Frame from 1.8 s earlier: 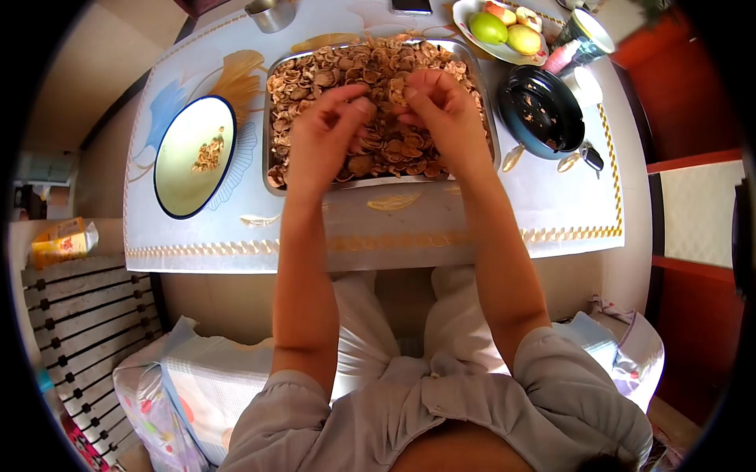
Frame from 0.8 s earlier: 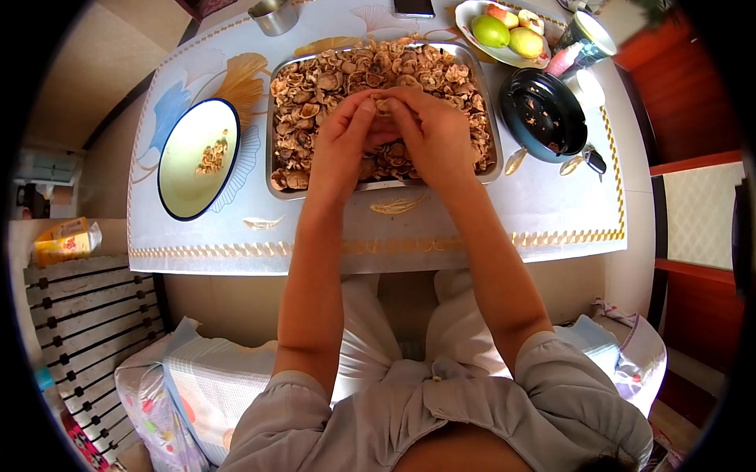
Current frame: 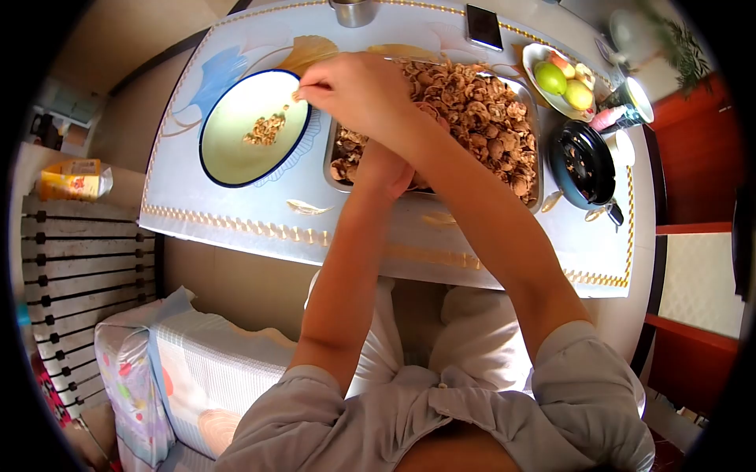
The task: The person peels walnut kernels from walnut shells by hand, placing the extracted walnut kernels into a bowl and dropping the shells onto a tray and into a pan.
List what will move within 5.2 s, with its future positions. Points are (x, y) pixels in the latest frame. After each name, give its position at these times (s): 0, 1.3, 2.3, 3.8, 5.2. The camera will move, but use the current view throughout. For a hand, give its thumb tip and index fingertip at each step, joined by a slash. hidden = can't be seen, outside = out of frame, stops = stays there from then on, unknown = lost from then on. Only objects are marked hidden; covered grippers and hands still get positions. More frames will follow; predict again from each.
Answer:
cracked walnut: hidden (448, 131) (462, 120) (468, 123) (474, 124)
left hand: (413, 115)/(420, 105) (435, 137)/(434, 125) (460, 130)/(460, 119) (452, 127)/(452, 116) (468, 133)/(467, 117)
right hand: (305, 94)/(307, 88) (461, 146)/(469, 134) (472, 128)/(471, 121) (480, 126)/(477, 116) (486, 123)/(476, 108)

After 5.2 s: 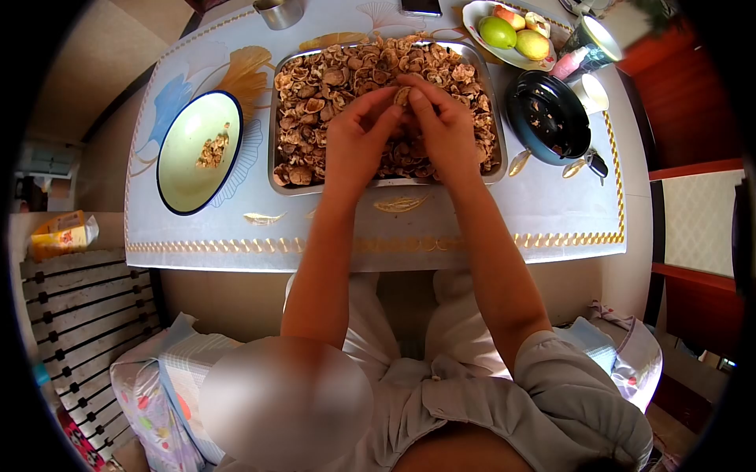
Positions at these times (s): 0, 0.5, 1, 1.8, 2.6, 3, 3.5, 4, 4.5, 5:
cracked walnut: (403, 97) (409, 105) (401, 99) (395, 112) (395, 100) (399, 101) (401, 103) (399, 99) (395, 102) (396, 107)
left hand: (395, 109)/(393, 92) (397, 113)/(396, 98) (395, 114)/(391, 89) (393, 131)/(401, 96) (391, 103)/(394, 92) (387, 98)/(395, 107) (408, 100)/(408, 121) (401, 102)/(413, 120) (389, 97)/(400, 118) (383, 99)/(392, 120)
right hand: (413, 93)/(401, 80) (416, 108)/(412, 95) (412, 101)/(409, 88) (403, 117)/(404, 98) (405, 98)/(404, 99) (410, 95)/(403, 100) (416, 93)/(407, 103) (438, 74)/(426, 75) (406, 92)/(403, 116) (402, 93)/(403, 119)

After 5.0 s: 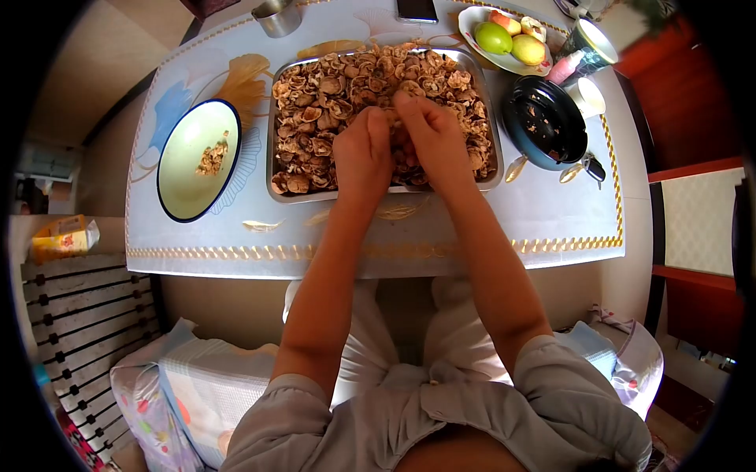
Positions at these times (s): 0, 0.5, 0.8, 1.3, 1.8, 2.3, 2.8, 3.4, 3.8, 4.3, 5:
left hand: (378, 108)/(387, 128) (373, 105)/(383, 131) (382, 104)/(392, 126) (366, 100)/(384, 117) (358, 101)/(377, 110) (374, 114)/(378, 111) (178, 161)/(158, 153) (292, 120)/(295, 112) (292, 131)/(292, 117) (351, 123)/(346, 111) (351, 109)/(360, 99)
right hand: (396, 101)/(397, 128) (395, 112)/(393, 141) (402, 108)/(397, 138) (388, 116)/(390, 115) (404, 108)/(394, 106) (393, 109)/(389, 100) (389, 114)/(386, 103) (337, 132)/(341, 118) (384, 120)/(385, 113) (375, 115)/(371, 110) (381, 113)/(373, 94)

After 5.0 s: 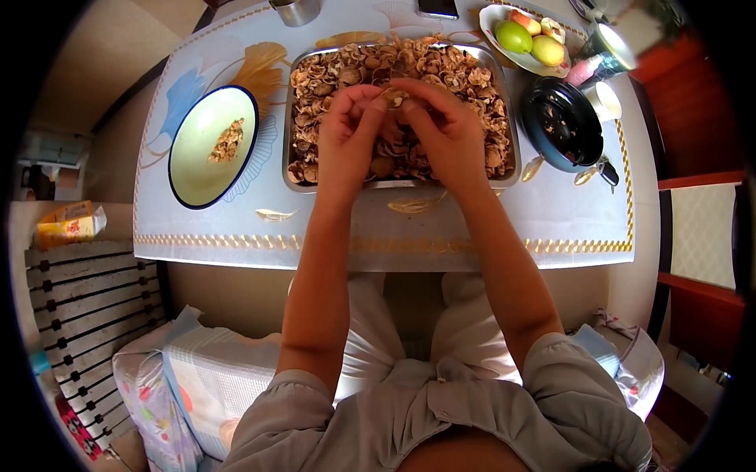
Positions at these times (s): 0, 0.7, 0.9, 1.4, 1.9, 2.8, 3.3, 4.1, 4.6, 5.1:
cracked walnut piece: (396, 99) (405, 109) (408, 112) (403, 112) (402, 104) (400, 103) (374, 100) (397, 108) (396, 100) (411, 111)
left hand: (376, 100)/(384, 90) (399, 107)/(399, 126) (400, 104)/(404, 122) (390, 98)/(403, 134) (390, 99)/(399, 104) (385, 99)/(406, 91) (355, 94)/(377, 88) (386, 99)/(395, 89) (387, 102)/(386, 91) (397, 101)/(401, 96)
right hand: (406, 106)/(399, 86) (412, 95)/(406, 118) (412, 99)/(405, 117) (411, 99)/(399, 106) (408, 106)/(404, 101) (408, 107)/(407, 104) (454, 59)/(451, 42) (403, 115)/(402, 94) (407, 104)/(400, 103) (424, 99)/(410, 115)

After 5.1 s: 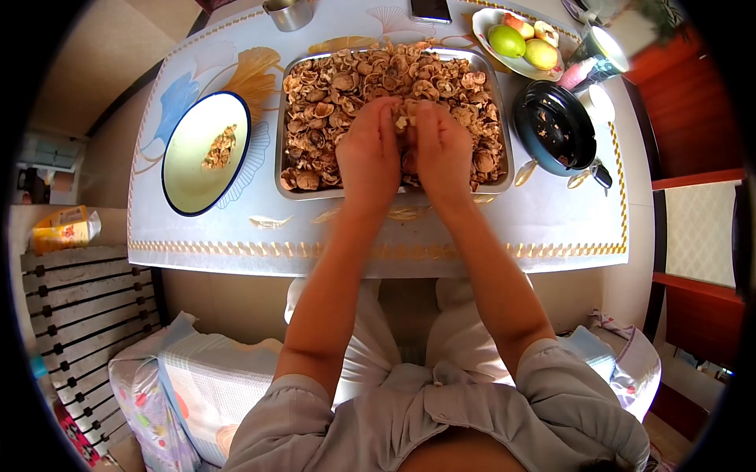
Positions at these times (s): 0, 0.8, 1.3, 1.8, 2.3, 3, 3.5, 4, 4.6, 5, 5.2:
cracked walnut piece: (403, 118) (401, 113) (395, 102) hidden hidden hidden hidden hidden hidden hidden hidden
left hand: (389, 108)/(393, 103) (387, 107)/(402, 105) (367, 104)/(373, 99) (313, 97)/(323, 103) (271, 96)/(322, 91) (374, 129)/(375, 90) (185, 151)/(177, 134) (321, 118)/(321, 105) (361, 133)/(362, 115) (378, 136)/(381, 113) (387, 147)/(396, 127)
right hand: (416, 105)/(403, 121) (413, 108)/(399, 108) (404, 108)/(402, 100) (389, 122)/(391, 97) (380, 129)/(377, 112) (391, 136)/(390, 103) (497, 98)/(500, 87) (402, 146)/(393, 113) (428, 118)/(426, 100) (485, 97)/(483, 86) (493, 83)/(491, 75)

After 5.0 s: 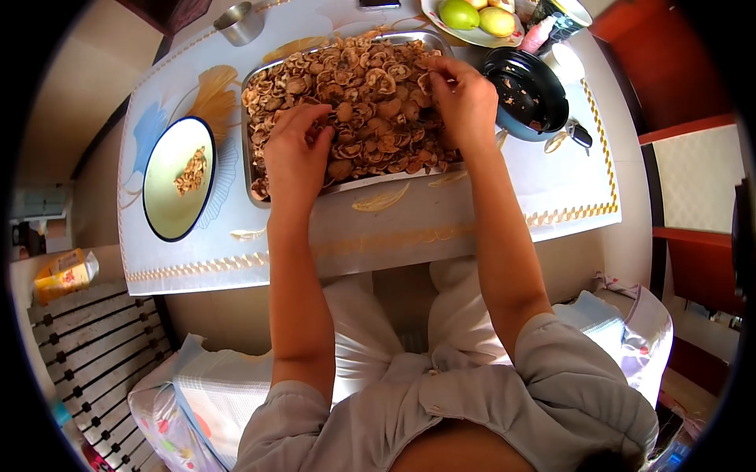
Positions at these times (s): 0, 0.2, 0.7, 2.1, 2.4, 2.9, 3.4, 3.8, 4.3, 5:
walnut shell half: hidden hidden hidden hidden hidden hidden (326, 122) (314, 114) (360, 106) (370, 108)
handful of walnut kernels: hidden hidden hidden hidden hidden hidden hidden (433, 38) (382, 126) (449, 87)
left hand: (333, 134)/(332, 110) (345, 142)/(350, 121) (331, 152)/(335, 128) (325, 157)/(329, 141) (333, 156)/(337, 139) (348, 158)/(350, 142) (320, 124)/(322, 117) (309, 118)/(321, 107) (355, 113)/(356, 90) (370, 119)/(364, 101)
right hand: (436, 74)/(433, 63) (445, 59)/(442, 50) (368, 156)/(368, 129) (344, 157)/(341, 145) (351, 155)/(350, 144) (358, 146)/(359, 140) (422, 62)/(415, 54) (436, 33)/(428, 34) (395, 91)/(368, 94) (461, 66)/(439, 57)

